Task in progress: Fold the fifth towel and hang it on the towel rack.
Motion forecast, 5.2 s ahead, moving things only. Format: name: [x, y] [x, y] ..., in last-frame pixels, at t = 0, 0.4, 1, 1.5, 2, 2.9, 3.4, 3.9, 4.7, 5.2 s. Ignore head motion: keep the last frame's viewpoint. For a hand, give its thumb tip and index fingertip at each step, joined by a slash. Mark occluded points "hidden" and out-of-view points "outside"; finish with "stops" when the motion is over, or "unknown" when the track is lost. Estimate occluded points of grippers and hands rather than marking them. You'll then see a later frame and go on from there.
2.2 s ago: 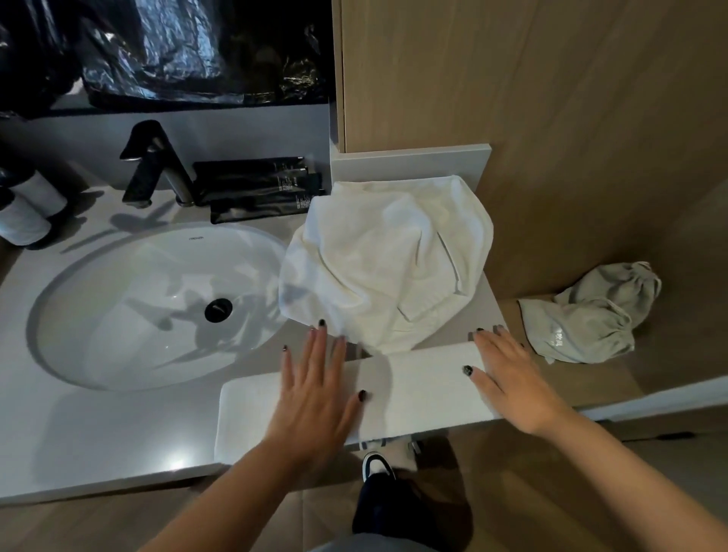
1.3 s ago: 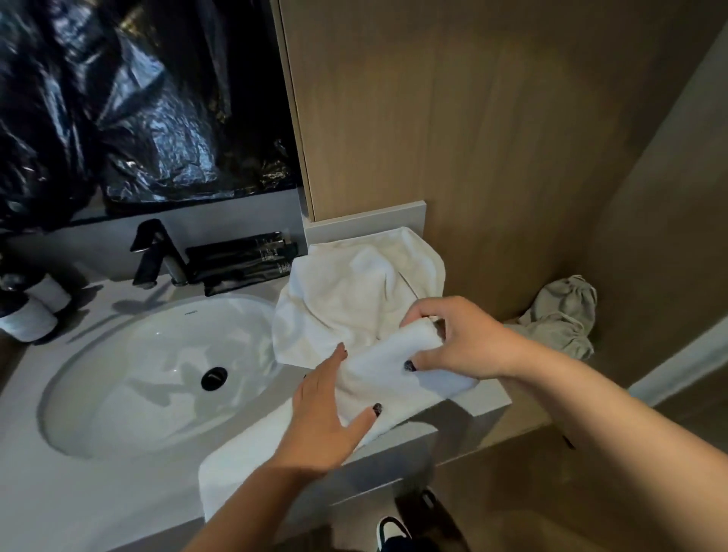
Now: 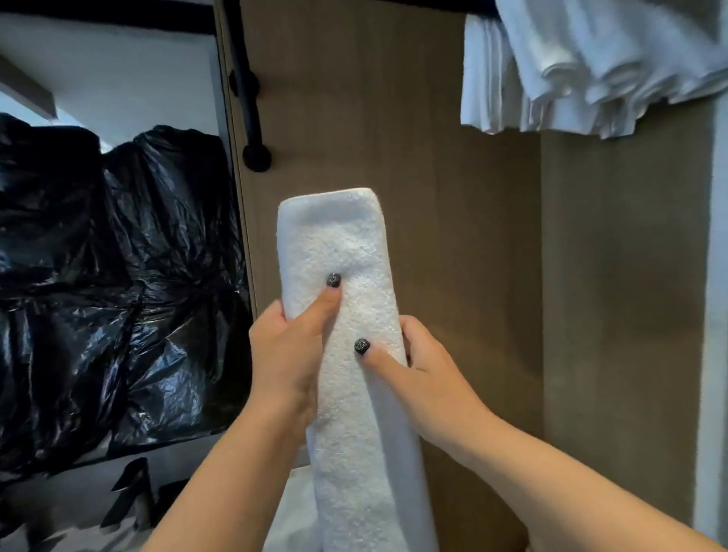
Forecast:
folded white towel: [358, 421] [502, 212] [477, 73] outside [460, 44] [470, 56] [453, 48] [461, 65] [473, 60] [472, 53]
left hand: [344, 286]/[337, 288] [448, 170]/[429, 179] [483, 163]/[446, 155] [469, 35]/[439, 29] [462, 76]/[443, 67] [448, 42]/[429, 11] [421, 28]/[421, 41] [416, 86]/[421, 87] [427, 72]/[451, 72] [459, 98]/[451, 126]
right hand: [362, 339]/[365, 329] [481, 125]/[477, 121] outside outside outside outside [446, 133]/[443, 39] [480, 104]/[496, 60] [482, 112]/[500, 98] [485, 69]/[481, 59]

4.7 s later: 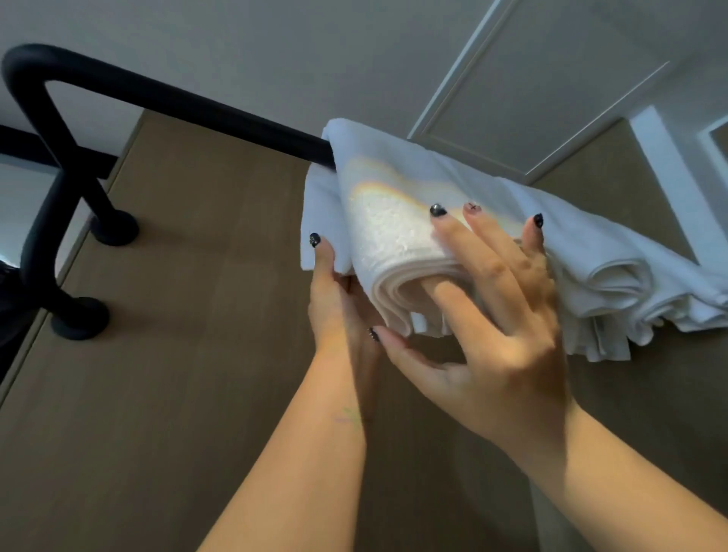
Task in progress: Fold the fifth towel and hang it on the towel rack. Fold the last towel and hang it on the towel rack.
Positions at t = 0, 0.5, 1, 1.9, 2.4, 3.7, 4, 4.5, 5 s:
folded white towel: [381, 222] [366, 204] [373, 209] [376, 213] [375, 223] [379, 190] [387, 194] [387, 194] hidden
left hand: [328, 237]/[373, 246] [372, 276]/[354, 316] [278, 245]/[338, 253] [386, 230]/[358, 235] [382, 259]/[376, 247] [258, 274]/[211, 198] [203, 473]/[167, 305] unknown
right hand: [394, 300]/[427, 284] [396, 233]/[385, 217] [374, 296]/[382, 234] [351, 94]/[375, 120] [317, 112]/[348, 142] [331, 197]/[339, 144] [321, 272]/[333, 206] unknown

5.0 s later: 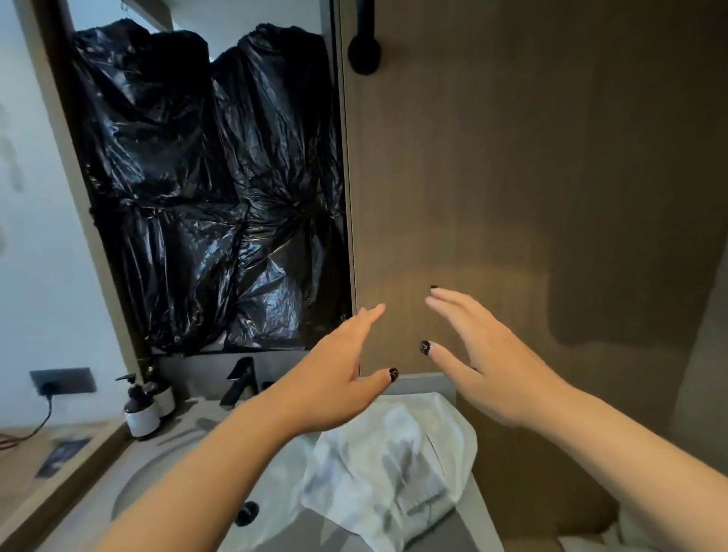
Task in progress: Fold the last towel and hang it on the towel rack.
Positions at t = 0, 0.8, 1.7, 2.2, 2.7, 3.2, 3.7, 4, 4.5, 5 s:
white towel with label: [384, 467] [384, 467] [395, 466] [383, 495] outside outside hidden hidden hidden hidden
left hand: [394, 369]/[384, 298] [426, 467]/[400, 432] [396, 481]/[396, 468] [335, 475]/[340, 485] [339, 550]/outside outside outside outside outside outside
right hand: [424, 342]/[421, 291] [454, 458]/[449, 441] [461, 481]/[456, 490] [481, 491]/[461, 465] outside outside unknown

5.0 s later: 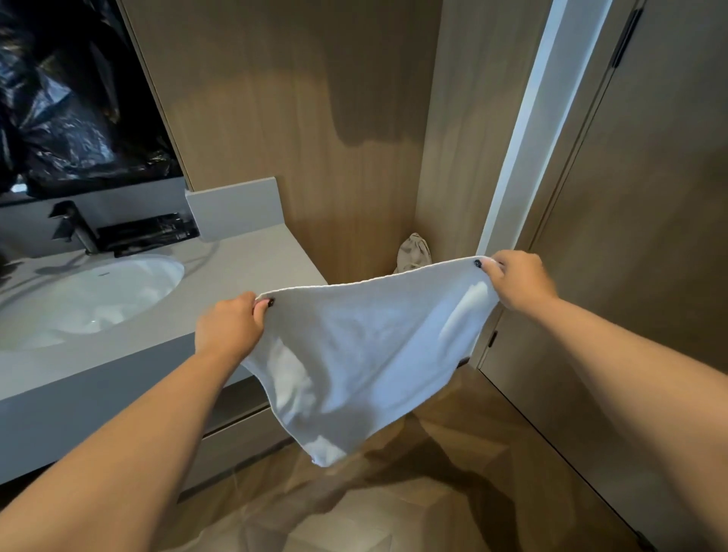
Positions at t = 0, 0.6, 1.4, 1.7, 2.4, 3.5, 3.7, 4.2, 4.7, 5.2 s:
white towel with label: [366, 353] [406, 411] [371, 391] [350, 389] [401, 400] [380, 391] [380, 395] [384, 400] [369, 375] [360, 414]
left hand: [262, 298]/[249, 313] [367, 315]/[374, 324] [345, 282]/[340, 311] [253, 279]/[263, 300] [383, 330]/[389, 315] [383, 339]/[383, 290] [377, 323]/[377, 324] [312, 290]/[315, 291] [300, 304]/[294, 306] [293, 293]/[278, 299]
right hand: [486, 255]/[502, 281] [383, 301]/[389, 310] [376, 318]/[392, 341] [393, 323]/[422, 347] [379, 281]/[409, 316] [376, 284]/[409, 313] [385, 300]/[420, 316] [438, 341]/[470, 338] [458, 334]/[484, 353] [383, 303]/[380, 287]

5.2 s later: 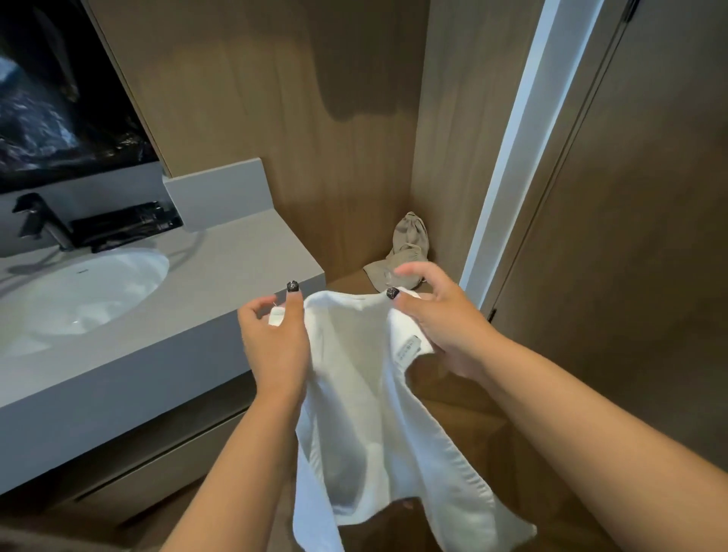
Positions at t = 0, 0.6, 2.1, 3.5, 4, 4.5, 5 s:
white towel with label: [373, 421] [357, 403] [384, 347] [218, 212] [271, 208] [332, 225] [323, 226]
left hand: [291, 291]/[275, 298] [352, 313]/[357, 320] [350, 266]/[324, 273] [223, 284]/[233, 291] [221, 243]/[216, 265] [225, 276]/[225, 278] [234, 269]/[212, 271]
right hand: [392, 298]/[388, 281] [373, 337]/[392, 355] [363, 258]/[366, 241] [240, 96]/[243, 104] [351, 105]/[353, 112] [405, 130]/[403, 133] [406, 157]/[403, 155]

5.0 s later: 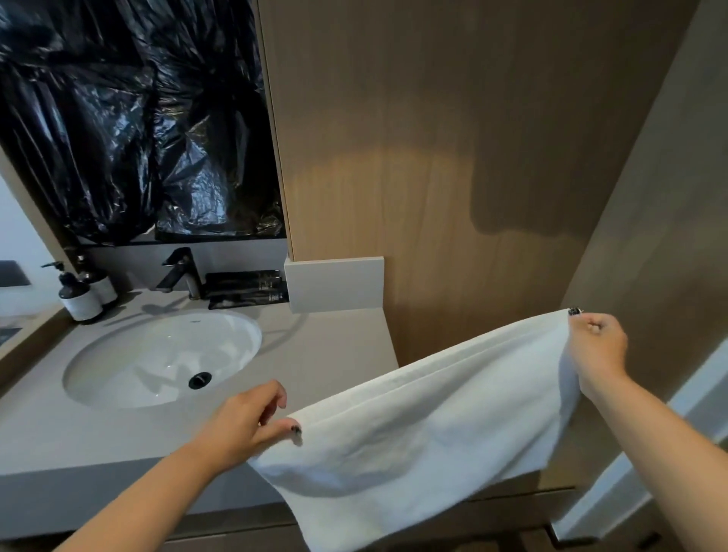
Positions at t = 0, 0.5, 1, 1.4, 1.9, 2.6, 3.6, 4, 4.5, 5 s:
white towel with label: [427, 438] [317, 373] [301, 343] [298, 358] [298, 358] [298, 358] [296, 386] [296, 388] [294, 391] [296, 395]
left hand: [297, 428]/[274, 416] [234, 338]/[226, 333] [231, 314]/[233, 307] [307, 343]/[310, 329] [296, 354]/[296, 338] [380, 365]/[381, 339] [398, 386]/[398, 359] [399, 385]/[399, 358] [401, 384]/[401, 358] [398, 374]/[402, 352]
right hand: [576, 322]/[572, 318] [464, 314]/[461, 318] [416, 300]/[411, 299] [318, 336]/[320, 328] [329, 347]/[337, 333] [397, 388]/[405, 370] [450, 434]/[445, 436] [431, 431]/[437, 463] [422, 407]/[433, 404] [418, 398]/[413, 412]

